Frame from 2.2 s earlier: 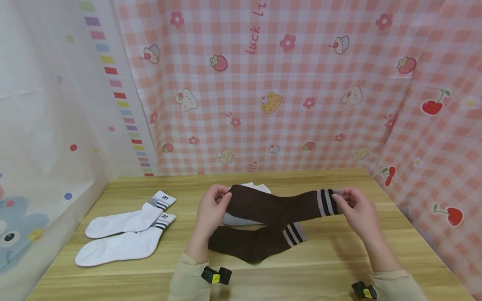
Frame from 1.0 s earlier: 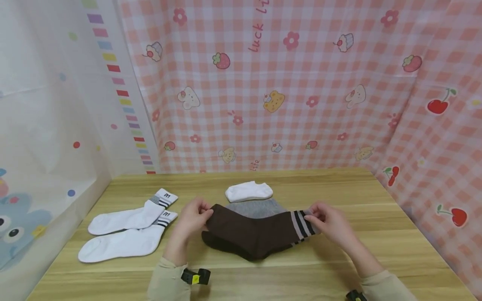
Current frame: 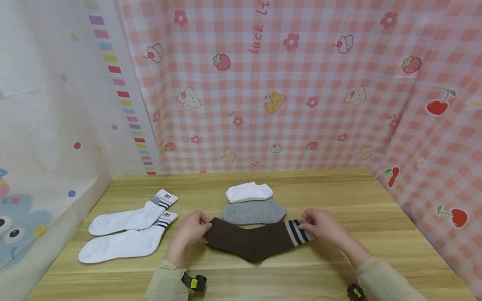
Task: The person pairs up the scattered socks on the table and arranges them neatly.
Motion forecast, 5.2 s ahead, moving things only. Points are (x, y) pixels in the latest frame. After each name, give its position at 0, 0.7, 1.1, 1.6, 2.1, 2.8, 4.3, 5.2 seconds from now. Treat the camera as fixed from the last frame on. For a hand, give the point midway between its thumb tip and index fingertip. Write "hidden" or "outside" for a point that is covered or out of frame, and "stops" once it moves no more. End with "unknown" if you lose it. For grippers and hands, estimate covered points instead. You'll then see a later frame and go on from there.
left hand: (210, 222) (212, 225) (209, 226) (207, 227) (207, 227) (206, 226) (205, 213) (182, 220)
right hand: (297, 221) (295, 221) (295, 221) (295, 220) (296, 221) (295, 220) (276, 209) (251, 209)

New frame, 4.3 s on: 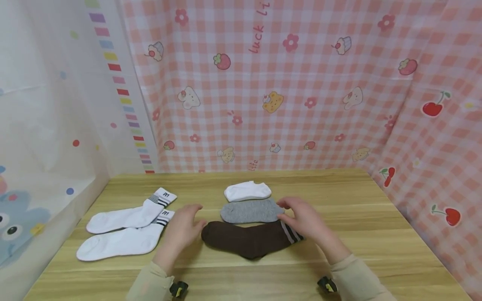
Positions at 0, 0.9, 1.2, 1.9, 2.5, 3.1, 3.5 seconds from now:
white sock with black stripes: (133, 241) (133, 241) (131, 241) (137, 247) (149, 246) (140, 247) (164, 250)
left hand: (204, 211) (181, 218) (174, 223) (182, 234) (193, 236) (186, 224) (167, 220)
right hand: (274, 208) (249, 208) (242, 208) (224, 209) (211, 207) (202, 208) (196, 210)

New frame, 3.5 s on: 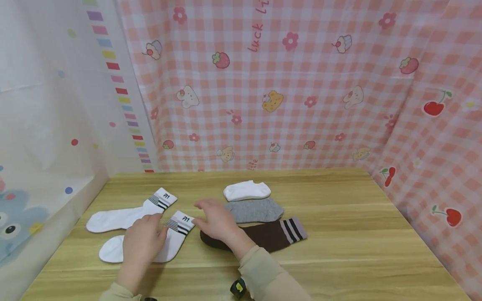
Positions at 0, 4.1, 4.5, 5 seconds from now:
white sock with black stripes: (163, 250) (151, 249) stops
right hand: (195, 210) (189, 220) stops

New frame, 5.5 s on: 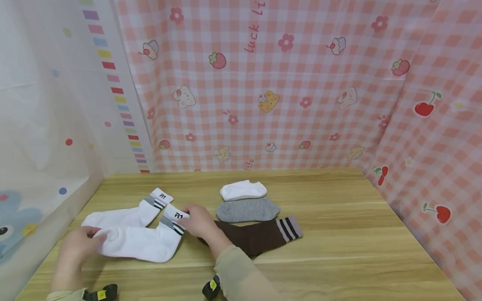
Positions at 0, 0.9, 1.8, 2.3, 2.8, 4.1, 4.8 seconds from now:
white sock with black stripes: (148, 243) (156, 231) (191, 222) (213, 224) (232, 236) (251, 276) (250, 277)
left hand: (107, 230) (114, 218) (151, 211) (171, 210) (189, 217) (207, 253) (203, 256)
right hand: (182, 214) (191, 207) (229, 200) (250, 204) (269, 218) (286, 256) (288, 259)

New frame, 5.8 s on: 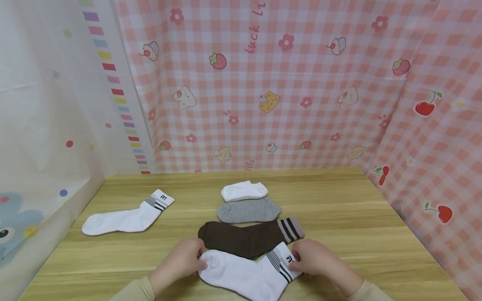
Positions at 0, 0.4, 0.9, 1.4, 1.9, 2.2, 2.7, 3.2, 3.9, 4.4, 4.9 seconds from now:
left hand: (204, 257) (204, 257) (200, 256) (197, 249) (194, 238) (190, 232) (180, 220) (171, 212) (162, 215) (160, 226) (165, 232)
right hand: (291, 260) (291, 260) (295, 260) (293, 246) (280, 231) (272, 227) (255, 216) (242, 202) (221, 195) (209, 192) (201, 194)

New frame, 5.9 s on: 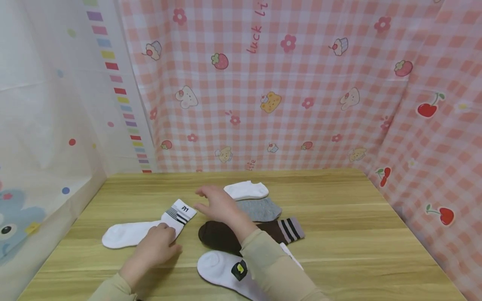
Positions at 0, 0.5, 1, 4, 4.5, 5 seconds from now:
white sock with black stripes: (146, 230) (155, 231) (155, 231) (151, 240) stops
left hand: (179, 241) (165, 221) (145, 214) (121, 232) (122, 233) unknown
right hand: (196, 197) (193, 200) (189, 202) (191, 218) stops

